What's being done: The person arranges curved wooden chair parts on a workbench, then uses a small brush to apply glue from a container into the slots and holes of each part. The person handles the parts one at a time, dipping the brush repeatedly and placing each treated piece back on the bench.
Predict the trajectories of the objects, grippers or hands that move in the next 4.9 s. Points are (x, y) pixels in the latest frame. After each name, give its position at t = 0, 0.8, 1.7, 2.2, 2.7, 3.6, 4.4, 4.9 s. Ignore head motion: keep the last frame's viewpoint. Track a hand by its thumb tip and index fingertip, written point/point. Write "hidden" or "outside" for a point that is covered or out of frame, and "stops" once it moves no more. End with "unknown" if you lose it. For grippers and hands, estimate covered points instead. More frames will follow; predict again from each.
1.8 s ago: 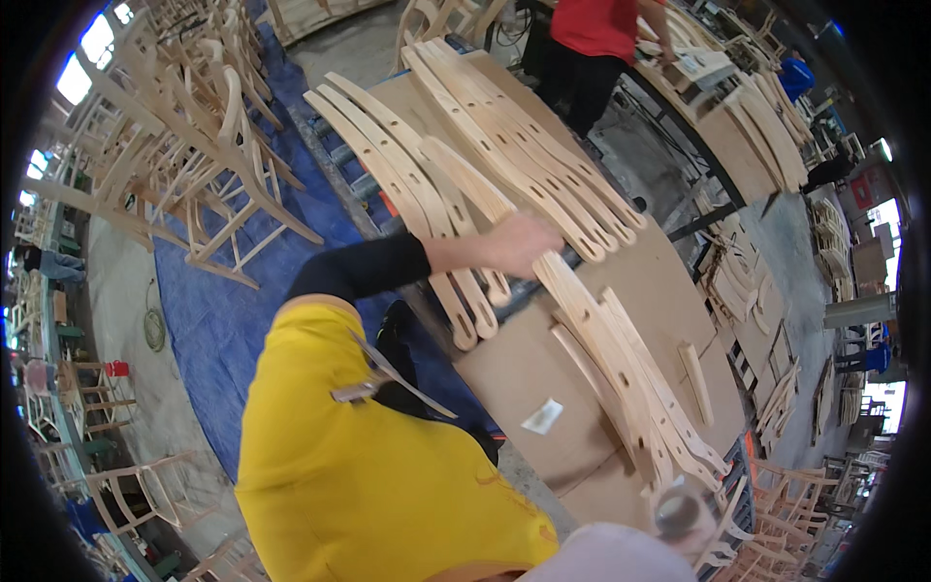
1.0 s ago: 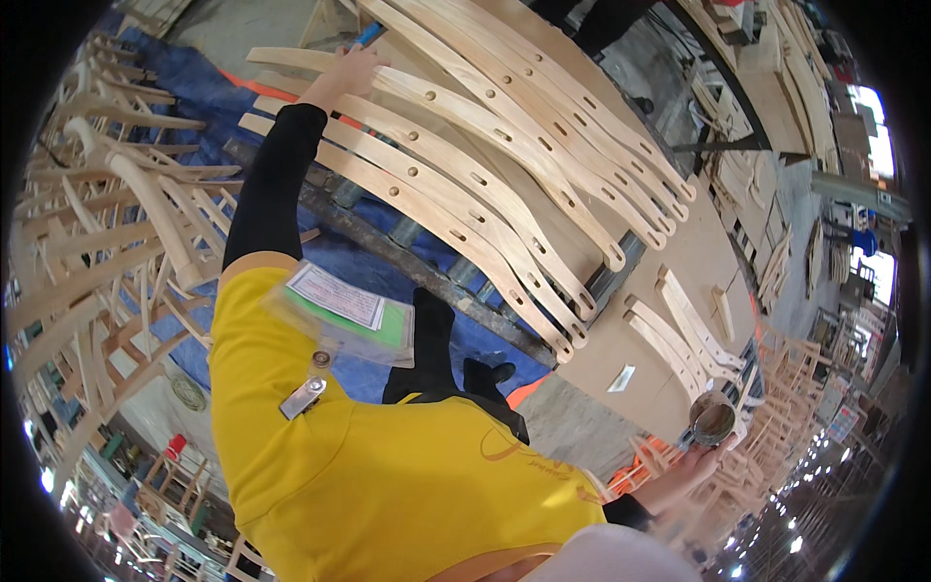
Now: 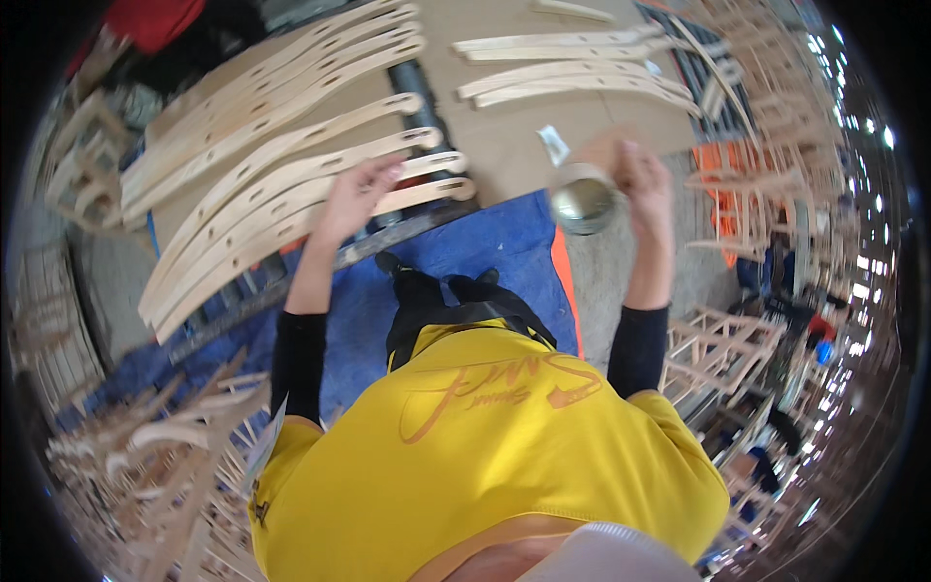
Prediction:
glue cup with flat brown handle: (585, 199) (626, 206) (771, 178) (756, 109) (710, 71) (678, 87) (670, 101) (666, 106)
thin wooden glue brush: hidden (732, 270) (784, 219) (777, 138) (726, 90) (698, 99) (713, 108) (707, 107)
left hand: (390, 170)/(395, 165) (634, 173)/(624, 172) (786, 155)/(774, 149) (764, 86)/(750, 85) (708, 46)/(696, 53) (670, 62)/(666, 73) (662, 75)/(655, 81) (657, 79)/(651, 86)
right hand: (627, 148)/(618, 145) (750, 280)/(734, 254) (782, 212)/(782, 208) (773, 134)/(771, 131) (730, 88)/(725, 87) (703, 99)/(698, 98) (709, 106)/(709, 107) (704, 105)/(704, 106)

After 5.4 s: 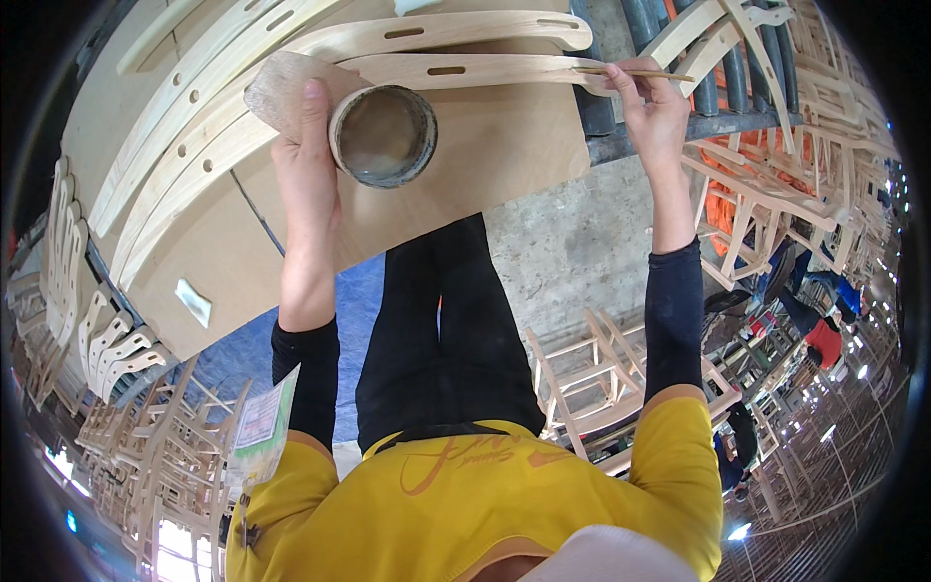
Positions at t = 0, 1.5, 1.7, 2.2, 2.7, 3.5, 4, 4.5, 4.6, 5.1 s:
glue cup with flat brown handle: (383, 134) (468, 38) (478, 29) (479, 22) (466, 41) (387, 140) (367, 156) (365, 157) (362, 158) (359, 148)
thin wooden glue brush: (634, 73) (625, 111) (636, 117) (626, 116) (578, 83) (622, 17) (603, 14) (614, 11) (618, 14) (600, 11)
left hand: (308, 85)/(346, 79) outside outside outside outside (310, 96)/(343, 94) (289, 121)/(322, 111) (286, 122)/(316, 109) (284, 123)/(312, 111) (279, 116)/(307, 106)
right hand: (618, 68)/(621, 66) (589, 95)/(600, 86) (605, 97)/(614, 89) (608, 103)/(599, 98) (598, 79)/(585, 79) (593, 10)/(602, 13) (585, 11)/(593, 14) (589, 12)/(591, 13) (593, 15)/(597, 17) (579, 10)/(584, 11)

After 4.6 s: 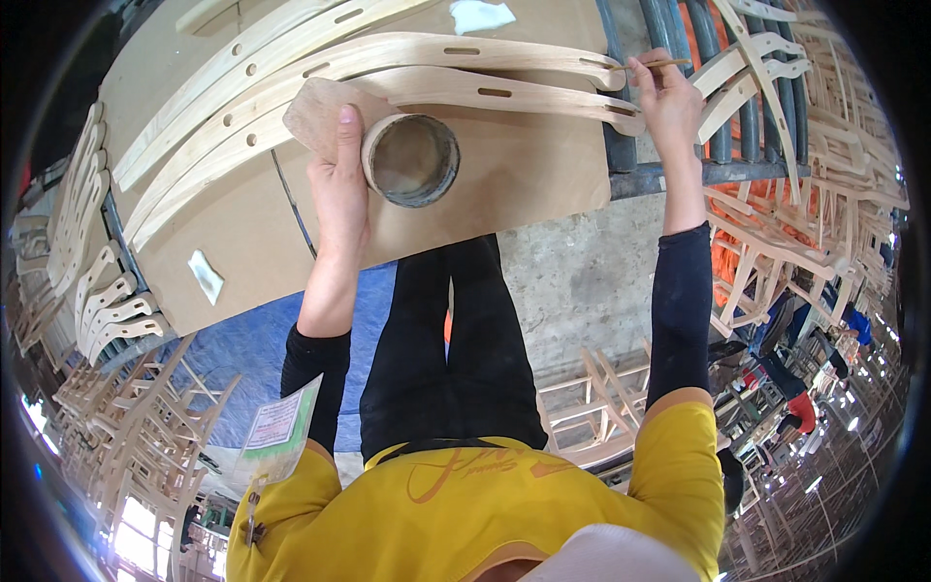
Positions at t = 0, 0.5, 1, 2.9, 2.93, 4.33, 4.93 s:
glue cup with flat brown handle: (409, 159) (407, 149) (402, 44) outside outside (444, 20) (427, 27)
thin wooden glue brush: (652, 63) (637, 58) (682, 89) outside outside outside outside
left hand: (344, 110)/(368, 106) (342, 102)/(364, 101) outside unknown
right hand: (630, 61)/(633, 63) (619, 55)/(622, 56) (688, 86)/(691, 74) outside outside outside outside

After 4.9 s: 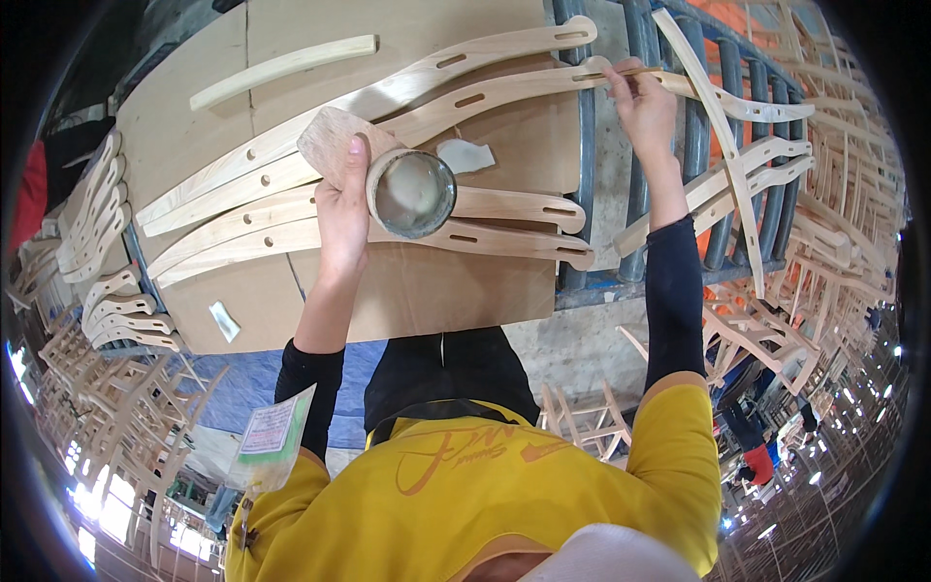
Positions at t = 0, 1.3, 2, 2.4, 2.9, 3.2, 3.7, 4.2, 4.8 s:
glue cup with flat brown handle: (410, 192) (427, 13) outside outside outside outside (436, 60) (411, 213) (403, 238)
thin wooden glue brush: (617, 74) (657, 179) (736, 194) (706, 208) (627, 76) (594, 67) (637, 61) (627, 25) (625, 27)
right hand: (607, 71)/(613, 71) (608, 149)/(624, 137) (688, 161)/(731, 160) (660, 178)/(693, 179) (650, 97)/(646, 80) (619, 70)/(609, 73) (629, 44)/(621, 42) (608, 22)/(619, 27) (602, 22)/(611, 26)

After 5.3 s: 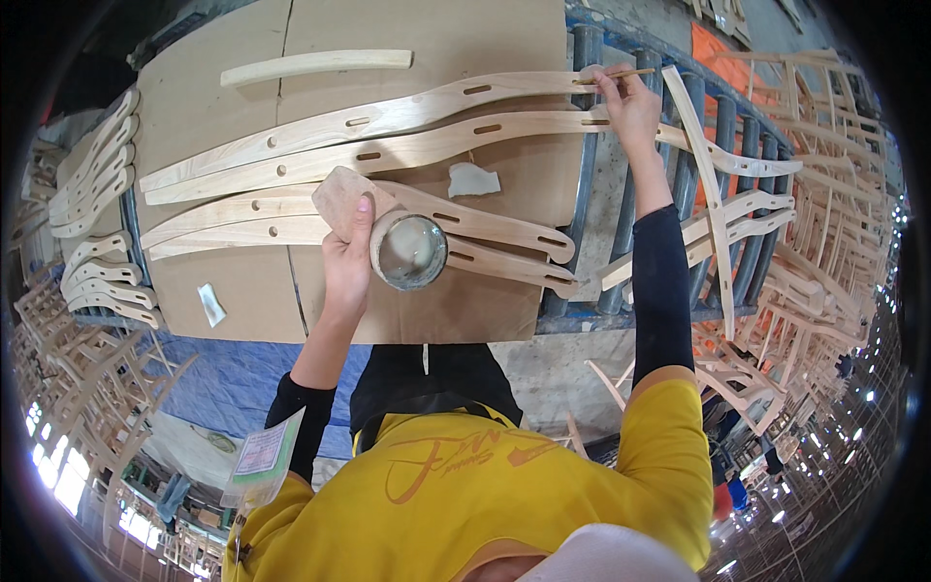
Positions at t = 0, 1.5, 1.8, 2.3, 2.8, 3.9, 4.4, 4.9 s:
glue cup with flat brown handle: (407, 249) (358, 245) (324, 236) (242, 513) outside outside (362, 378) (375, 367)
thin wooden glue brush: (617, 76) (665, 101) (544, 295) outside outside (468, 574) (451, 434) (459, 426)
left hand: (364, 198)/(382, 205) (296, 202)/(324, 200) (217, 190)/(273, 161) (111, 542)/(97, 459) unknown
right hand: (604, 72)/(608, 72) (648, 93)/(650, 93) (555, 303)/(561, 282) (396, 581)/outside outside (450, 571)/(458, 570) (409, 438)/(415, 423) (422, 431)/(427, 418)

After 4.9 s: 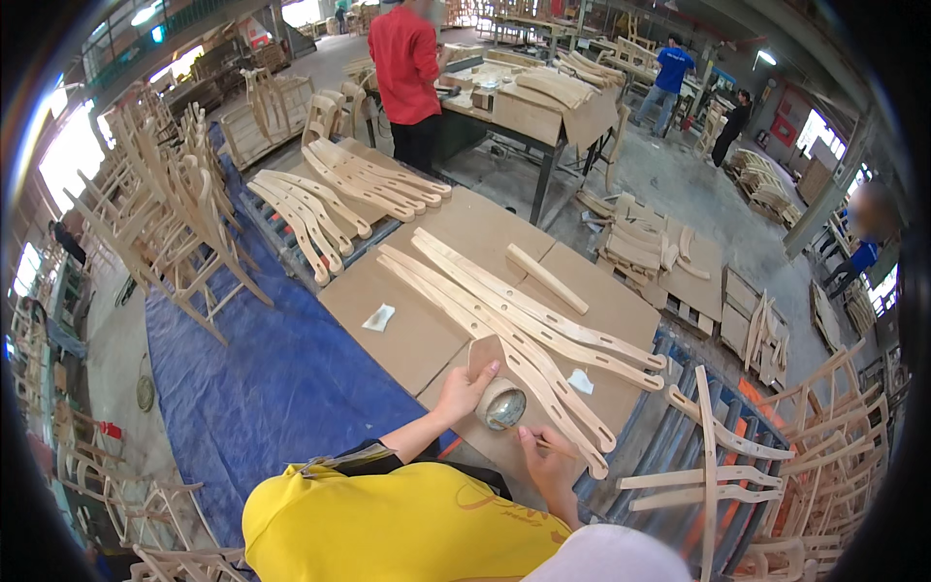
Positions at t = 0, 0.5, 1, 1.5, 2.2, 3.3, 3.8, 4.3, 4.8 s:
glue cup with flat brown handle: (500, 404) (510, 401) (514, 395) (493, 389) (531, 386) (514, 327) (468, 383) (464, 383) (522, 287)
thin wooden glue brush: (545, 444) (528, 434) (525, 419) (502, 406) (532, 408) (524, 363) (491, 407) (485, 407) (535, 314)
left hand: (496, 364)/(495, 378) (511, 365)/(501, 380) (516, 359)/(511, 372) (491, 354)/(492, 358) (524, 350)/(518, 353) (516, 283)/(519, 286) (470, 340)/(474, 350) (465, 343)/(467, 354) (519, 252)/(518, 246)
right hand: (523, 432)/(525, 434) (513, 421)/(516, 424) (512, 410)/(514, 413) (488, 398)/(489, 402) (513, 393)/(519, 399) (512, 351)/(514, 355) (474, 397)/(478, 401) (468, 398)/(473, 402) (515, 305)/(518, 313)

